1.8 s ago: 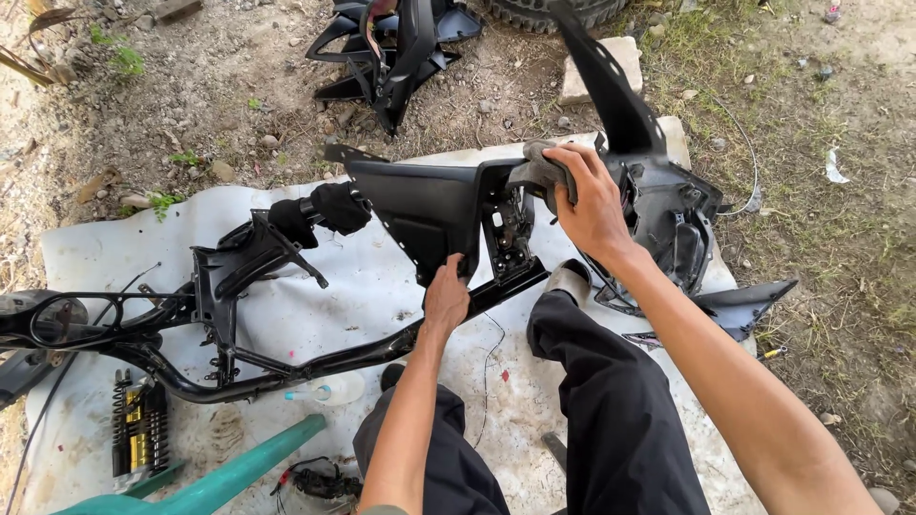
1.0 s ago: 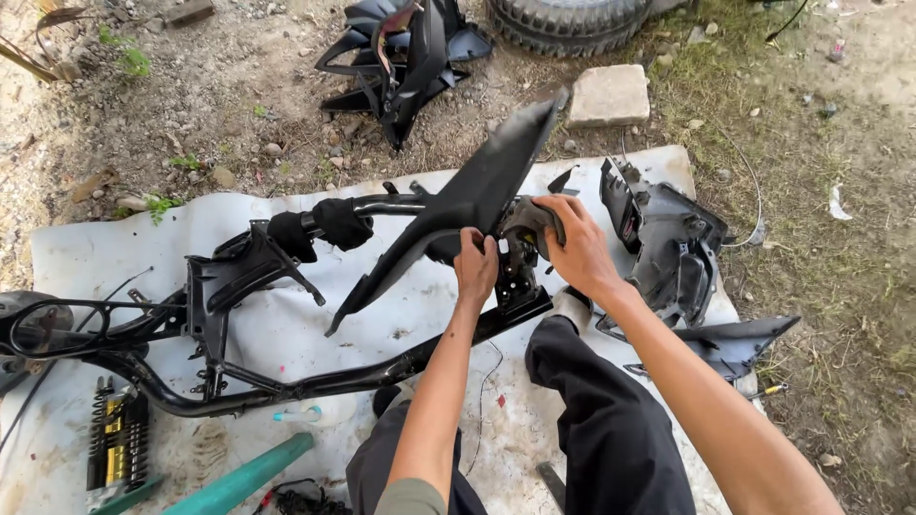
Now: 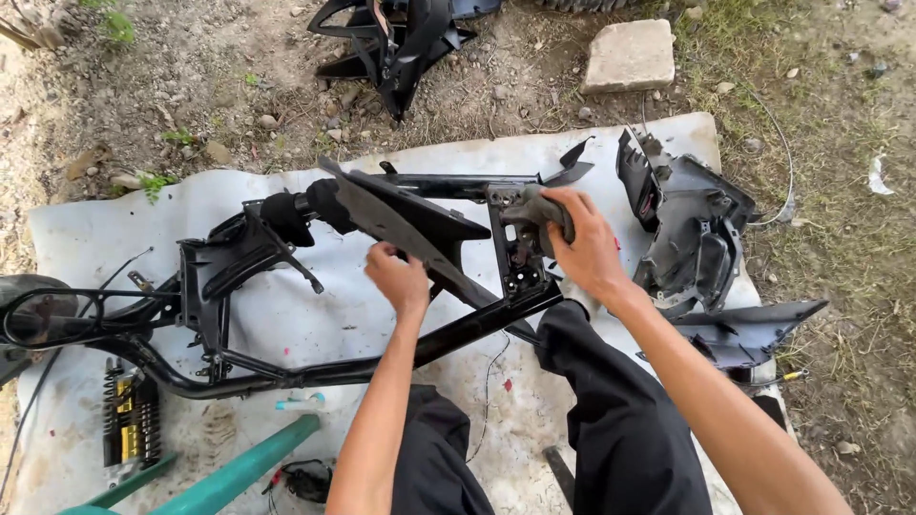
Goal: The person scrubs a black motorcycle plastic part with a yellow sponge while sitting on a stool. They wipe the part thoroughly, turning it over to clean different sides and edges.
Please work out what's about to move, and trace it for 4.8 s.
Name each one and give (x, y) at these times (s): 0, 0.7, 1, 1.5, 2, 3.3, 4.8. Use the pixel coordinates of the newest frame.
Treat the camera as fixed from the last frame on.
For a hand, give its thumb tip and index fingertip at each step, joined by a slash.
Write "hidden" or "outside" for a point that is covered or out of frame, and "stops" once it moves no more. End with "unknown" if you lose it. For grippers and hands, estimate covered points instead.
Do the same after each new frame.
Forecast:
black plastic motorcycle fairing panel: (408, 229) (400, 201) (417, 212) (466, 211) (485, 200) (495, 237) (450, 304)
grey and yellow sponge cloth: (537, 212) (656, 174) (423, 191) (575, 233) (628, 296) (627, 272) (569, 402)
left hand: (415, 249)/(392, 245) (372, 211)/(340, 210) (420, 210)/(404, 207) (458, 220)/(441, 231) (467, 233)/(452, 226) (477, 281)/(464, 278) (461, 339)/(451, 335)
right hand: (554, 225)/(546, 192) (667, 184)/(700, 151) (464, 243)/(430, 183) (573, 284)/(578, 242) (613, 330)/(656, 288) (591, 320)/(635, 252) (553, 446)/(566, 419)

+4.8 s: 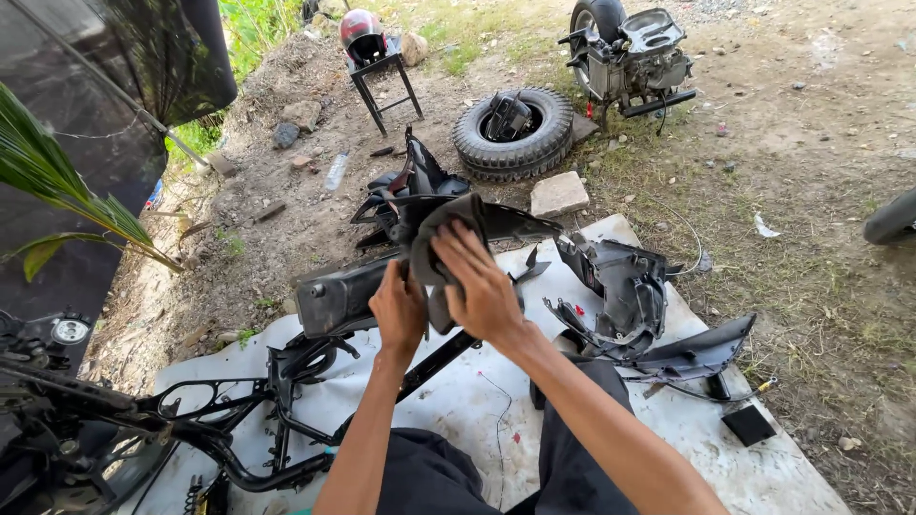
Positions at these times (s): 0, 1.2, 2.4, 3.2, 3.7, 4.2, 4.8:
black plastic motorcycle fairing panel: (405, 250) (381, 252) (388, 287) (387, 288) (402, 254) (389, 248) (407, 299)
grey and yellow sponge cloth: (444, 243) (475, 233) (450, 214) (460, 207) (474, 217) (510, 239) (490, 215)
left hand: (414, 270)/(411, 273) (384, 276)/(378, 280) (436, 287)/(431, 274) (428, 278)/(423, 277) (411, 276)/(401, 287) (395, 277)/(387, 281) (474, 282)/(463, 271)
right hand: (454, 285)/(439, 243) (481, 239)/(491, 205) (423, 262)/(416, 207) (439, 248)/(433, 200) (468, 244)/(473, 191) (524, 248)/(519, 226) (462, 239)/(490, 203)

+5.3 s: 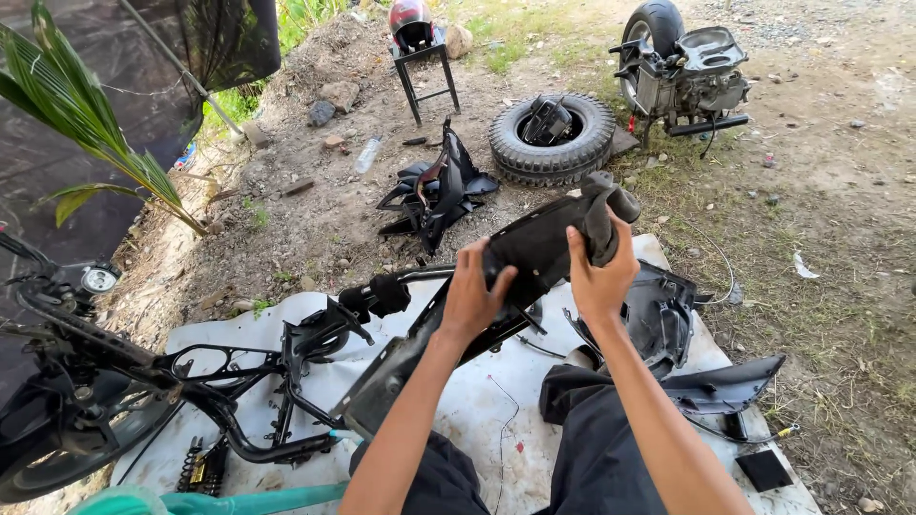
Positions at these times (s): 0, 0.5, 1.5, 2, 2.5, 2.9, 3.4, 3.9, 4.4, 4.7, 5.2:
black plastic motorcycle fairing panel: (515, 272) (536, 254) (491, 284) (492, 277) (499, 274) (465, 228) (519, 246) (515, 273) (495, 262) (459, 243) (441, 202)
grey and yellow sponge cloth: (601, 215) (636, 178) (538, 200) (549, 180) (558, 178) (526, 330) (603, 291) (590, 337) (617, 342) (666, 305) (560, 284)
left hand: (513, 270)/(484, 238) (508, 221)/(498, 235) (474, 226)/(471, 237) (471, 231)/(467, 243) (476, 234)/(471, 246) (435, 218)/(430, 225) (462, 250)/(480, 233) (479, 263)/(474, 239) (452, 324)/(440, 313) (425, 303)/(410, 292) (405, 270)/(393, 261)
right hand: (573, 228)/(599, 212) (611, 194)/(634, 163) (510, 242)/(509, 206) (516, 229)/(524, 187) (532, 223)/(541, 174) (535, 310)/(526, 292) (650, 197)/(599, 212) (591, 291)/(596, 300) (623, 299)/(623, 306) (655, 266)/(669, 247) (525, 237)/(528, 209)

